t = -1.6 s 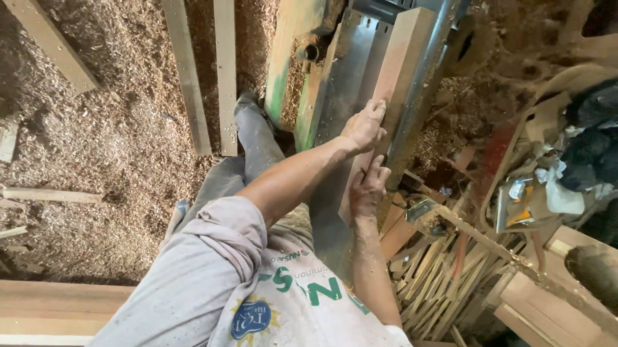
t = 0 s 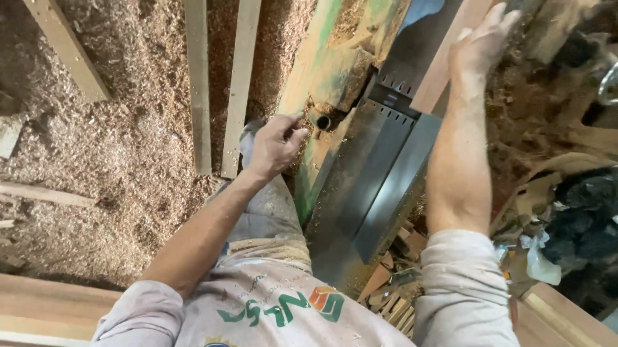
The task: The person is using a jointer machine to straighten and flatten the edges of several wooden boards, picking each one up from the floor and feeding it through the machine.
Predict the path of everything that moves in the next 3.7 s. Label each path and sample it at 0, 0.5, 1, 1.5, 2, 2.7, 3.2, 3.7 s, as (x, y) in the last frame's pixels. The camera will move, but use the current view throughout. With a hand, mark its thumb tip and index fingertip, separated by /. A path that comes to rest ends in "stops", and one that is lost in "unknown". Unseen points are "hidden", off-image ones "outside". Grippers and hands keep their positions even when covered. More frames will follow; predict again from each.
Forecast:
thick reddish wooden board: (462, 34) (415, 136) (381, 200) (407, 150) (432, 85) outside outside outside
left hand: (306, 131)/(302, 120) (407, 172)/(405, 147) (376, 231)/(377, 208) (405, 171)/(402, 165) (375, 138)/(377, 121) (216, 111)/(206, 101) (218, 135)/(209, 127) (197, 119)/(191, 111)
right hand: (477, 32)/outside (383, 197)/(405, 181) (353, 256)/(372, 243) (375, 208)/(395, 195) (407, 136)/(434, 118) (462, 35)/(493, 10) outside outside

